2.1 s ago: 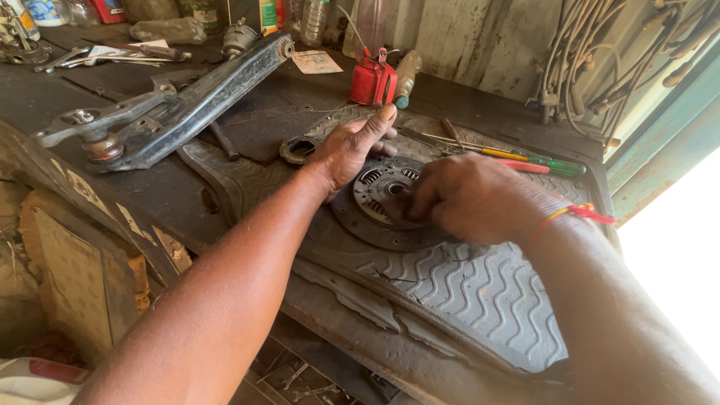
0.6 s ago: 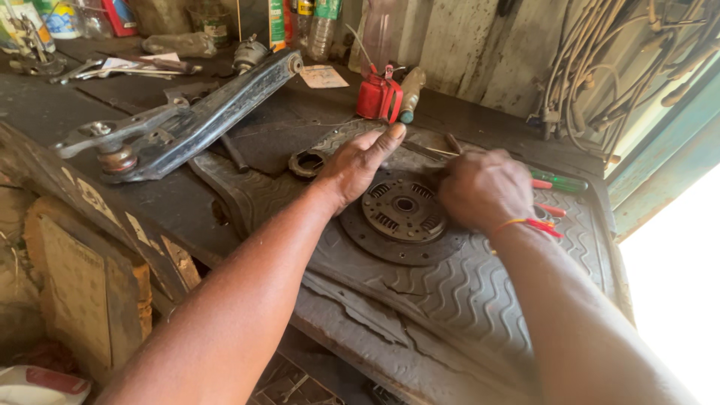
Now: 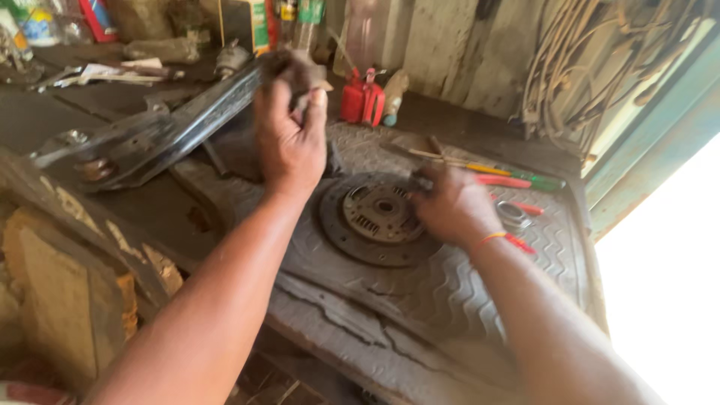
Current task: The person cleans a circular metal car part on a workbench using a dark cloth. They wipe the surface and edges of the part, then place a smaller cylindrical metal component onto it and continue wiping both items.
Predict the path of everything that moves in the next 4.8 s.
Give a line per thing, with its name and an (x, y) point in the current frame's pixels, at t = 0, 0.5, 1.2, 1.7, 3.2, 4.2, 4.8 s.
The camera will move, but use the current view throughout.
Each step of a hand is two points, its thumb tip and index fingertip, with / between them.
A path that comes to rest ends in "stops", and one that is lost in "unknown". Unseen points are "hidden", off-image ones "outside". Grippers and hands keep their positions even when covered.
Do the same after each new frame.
dark cloth rag: (292, 74) (392, 173) (313, 217) (392, 169) (334, 209) (359, 221) (332, 171)
left hand: (322, 87)/(312, 82) (381, 176)/(398, 167) (307, 198)/(324, 197) (389, 178)/(388, 172) (341, 219)/(326, 207) (346, 242)/(342, 251) (314, 186)/(329, 183)
right hand: (413, 188)/(421, 169) (416, 191)/(416, 177) (419, 189)/(413, 184) (415, 193)/(412, 188) (361, 236)/(385, 197) (385, 206)/(396, 178) (381, 218)/(406, 188)

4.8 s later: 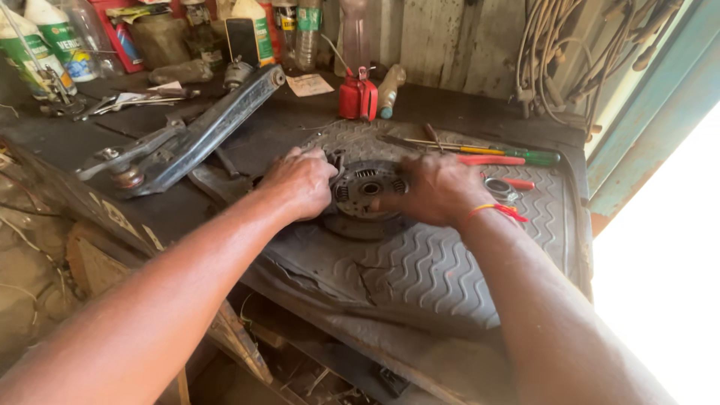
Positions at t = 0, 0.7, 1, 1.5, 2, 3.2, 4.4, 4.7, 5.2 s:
dark cloth rag: (334, 171) (348, 214) (377, 171) (448, 246) (373, 274) (411, 172) (454, 143) (375, 178) (414, 170)
dark metal release bearing: (274, 178) (274, 178) (274, 178) (274, 178) (274, 178) (268, 181) (363, 142) (360, 142) (355, 143)
left hand: (318, 186)/(333, 182) (341, 252)/(341, 257) (365, 154)/(381, 158) (435, 260)/(447, 251) (350, 256)/(368, 256) (297, 203)/(283, 173) (365, 121)/(402, 139) (371, 126)/(410, 130) (358, 119)/(389, 134)
right hand: (376, 209)/(403, 181) (369, 222)/(385, 170) (411, 149)/(422, 132) (433, 141)/(449, 120) (434, 141)/(447, 115) (404, 191)/(404, 157) (459, 119)/(473, 98) (372, 152)/(367, 114) (438, 152)/(432, 137)

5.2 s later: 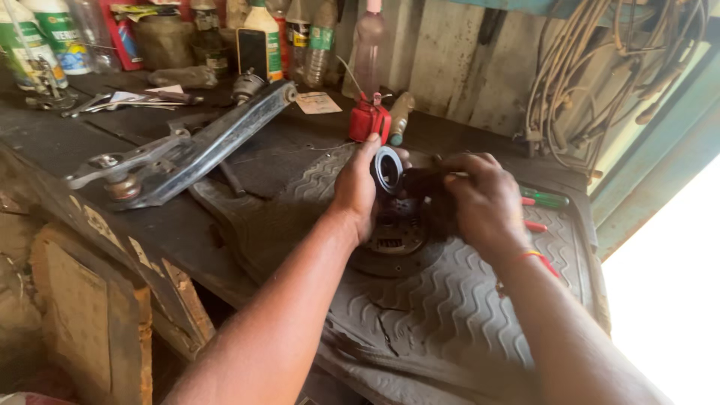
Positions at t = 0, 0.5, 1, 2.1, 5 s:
dark cloth rag: (423, 194) (399, 193) (434, 187) (391, 214) (419, 225)
dark metal release bearing: (388, 170) (367, 165) (357, 159) (388, 161) hidden
left hand: (370, 137)/(399, 155) (347, 134)/(374, 149) (337, 128)/(363, 143) (384, 135)/(398, 148) (394, 143)/(386, 139)
right hand: (450, 178)/(444, 163) (422, 186)/(442, 184) (502, 154)/(512, 157) (378, 222)/(376, 168) (394, 195)/(392, 189)

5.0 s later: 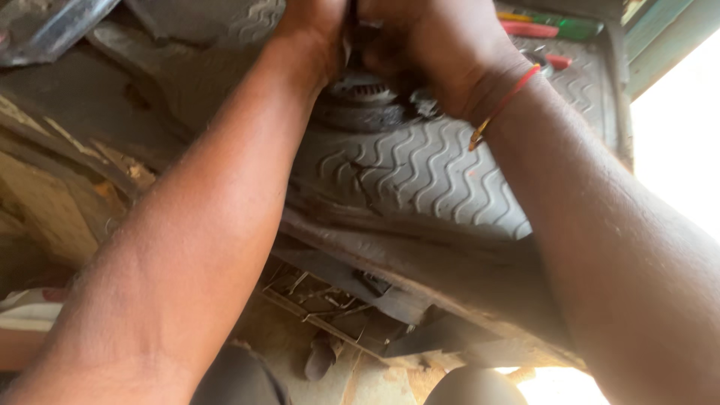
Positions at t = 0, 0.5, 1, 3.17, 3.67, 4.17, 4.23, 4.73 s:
dark cloth rag: (412, 90) (418, 88) (421, 90) (418, 98) (415, 97) (424, 100) (426, 93) (422, 103)
right hand: (376, 48)/(372, 39) outside outside/(378, 10) outside/(373, 4) (367, 13)/(360, 30) (373, 46)/(378, 28) (378, 30)/(376, 22) (368, 38)/(373, 5)

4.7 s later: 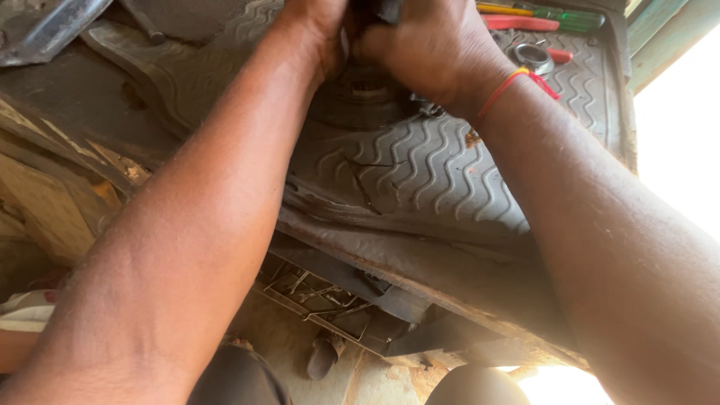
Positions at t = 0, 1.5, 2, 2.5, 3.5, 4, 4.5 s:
dark cloth rag: (419, 101) hidden (427, 73) (425, 70) (422, 64) (422, 82) (423, 104)

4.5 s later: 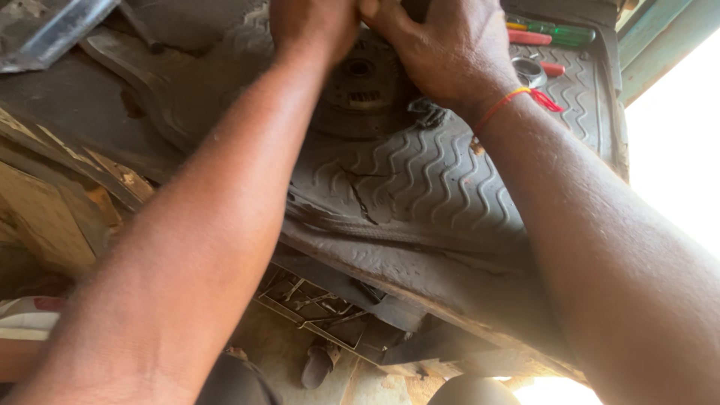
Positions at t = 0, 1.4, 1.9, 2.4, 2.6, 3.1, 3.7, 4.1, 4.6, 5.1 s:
dark cloth rag: (425, 108) (445, 78) (443, 78) (436, 36) (434, 76) (434, 76) (440, 19) (392, 41) (422, 51) (419, 60)
silver metal release bearing: (526, 73) (518, 74) (485, 20) outside outside outside outside outside outside outside
left hand: outside (436, 52)/(420, 41) (445, 31)/(432, 17) outside outside outside outside outside outside outside
right hand: (373, 3)/outside (493, 110)/(507, 59) (478, 5)/outside outside outside (458, 22)/(496, 34) outside (353, 66)/outside outside outside

